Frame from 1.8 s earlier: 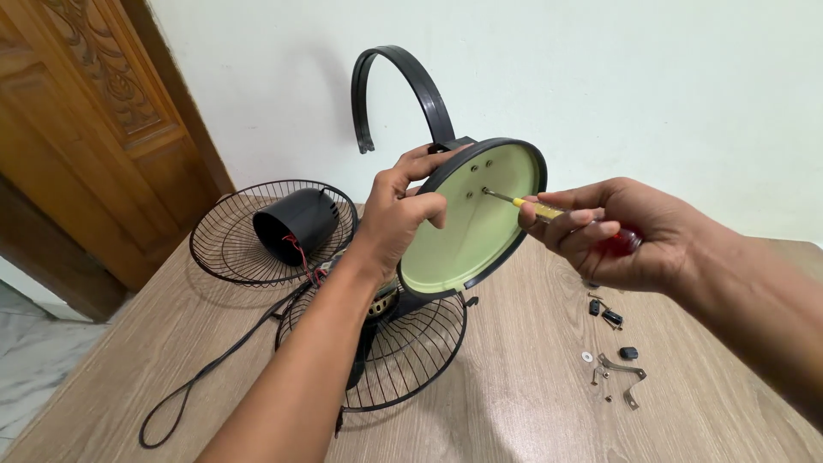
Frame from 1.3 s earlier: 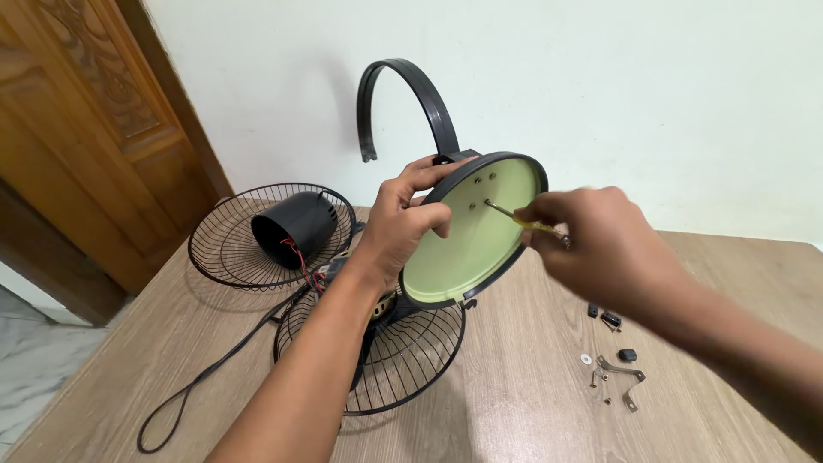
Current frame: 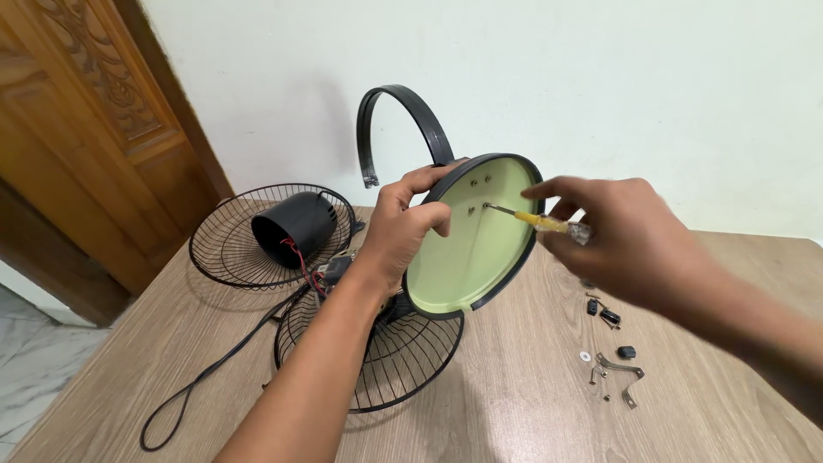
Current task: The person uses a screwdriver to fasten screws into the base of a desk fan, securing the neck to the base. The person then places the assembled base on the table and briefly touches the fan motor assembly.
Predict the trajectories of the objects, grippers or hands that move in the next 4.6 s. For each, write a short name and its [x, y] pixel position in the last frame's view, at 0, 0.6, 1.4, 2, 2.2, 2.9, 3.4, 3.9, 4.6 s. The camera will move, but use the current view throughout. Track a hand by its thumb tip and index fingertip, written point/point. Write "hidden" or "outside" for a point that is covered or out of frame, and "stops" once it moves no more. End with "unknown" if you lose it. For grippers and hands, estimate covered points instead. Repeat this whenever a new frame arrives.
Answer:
black fan base with curved neck: [469, 225] [468, 223] [467, 220] [460, 218] [465, 221] [462, 219] [523, 224] [508, 226] [514, 220]
yellow and red screwdriver: [545, 223] [553, 209] [534, 217] [539, 226] [530, 232] [586, 223] [537, 128] [582, 115] [569, 122]
left hand: [441, 225]/[468, 174] [423, 217]/[445, 167] [440, 225]/[468, 171] [435, 222]/[463, 171] [441, 225]/[471, 173] [455, 224]/[481, 177] [514, 263]/[549, 231] [484, 237]/[433, 196] [499, 297]/[496, 225]
right hand: [536, 232]/[518, 190] [537, 221]/[528, 194] [529, 230]/[514, 210] [524, 233]/[522, 222] [535, 246]/[527, 230] [576, 241]/[548, 215] [497, 145]/[528, 122] [546, 115]/[543, 125] [537, 125]/[541, 140]

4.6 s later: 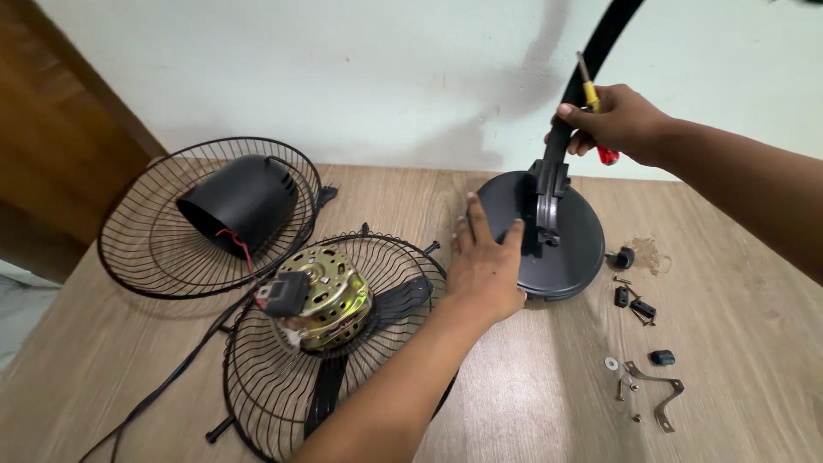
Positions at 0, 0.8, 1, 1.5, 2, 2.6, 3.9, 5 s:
yellow and red screwdriver: [594, 105] [601, 118] [613, 190] [599, 335] [607, 340] [608, 357] [552, 287] [659, 348]
fan motor with blades and wire grille: [329, 319] [329, 319] [329, 319] [329, 319] [329, 319] [329, 319] [434, 289] [478, 355]
left hand: [518, 295]/[515, 219] [499, 282]/[508, 242] [500, 281]/[509, 244] [530, 286]/[524, 263] [503, 286]/[507, 264] [376, 235]/[387, 216] [391, 294]/[360, 279] [418, 362]/[383, 321]
right hand: [560, 109]/[561, 125] [574, 115]/[579, 124] [588, 199]/[604, 197] [590, 337]/[608, 324] [592, 348]/[614, 328] [591, 364]/[622, 345] [509, 276]/[536, 295] [622, 356]/[638, 360]

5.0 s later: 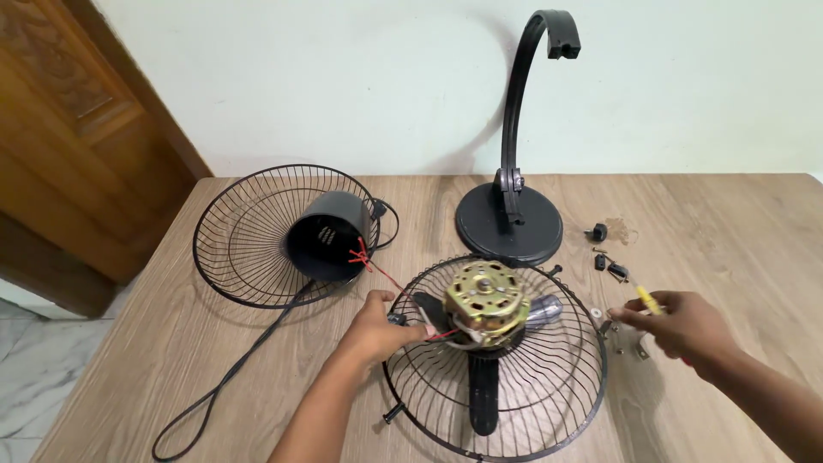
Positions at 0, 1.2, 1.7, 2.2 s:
yellow and red screwdriver: [653, 307] [554, 197] [533, 221] [533, 232]
fan motor with blades and wire grille: [487, 324] [501, 311] stops
curved metal bracket: [630, 334] [543, 218] [511, 246] [502, 255]
left hand: [429, 335]/[388, 296] [481, 240]/[480, 228] [466, 272]/[470, 265] [466, 272]/[464, 267]
right hand: [620, 317]/[632, 319] [523, 223]/[527, 217] [502, 247]/[509, 244] [508, 256]/[512, 246]

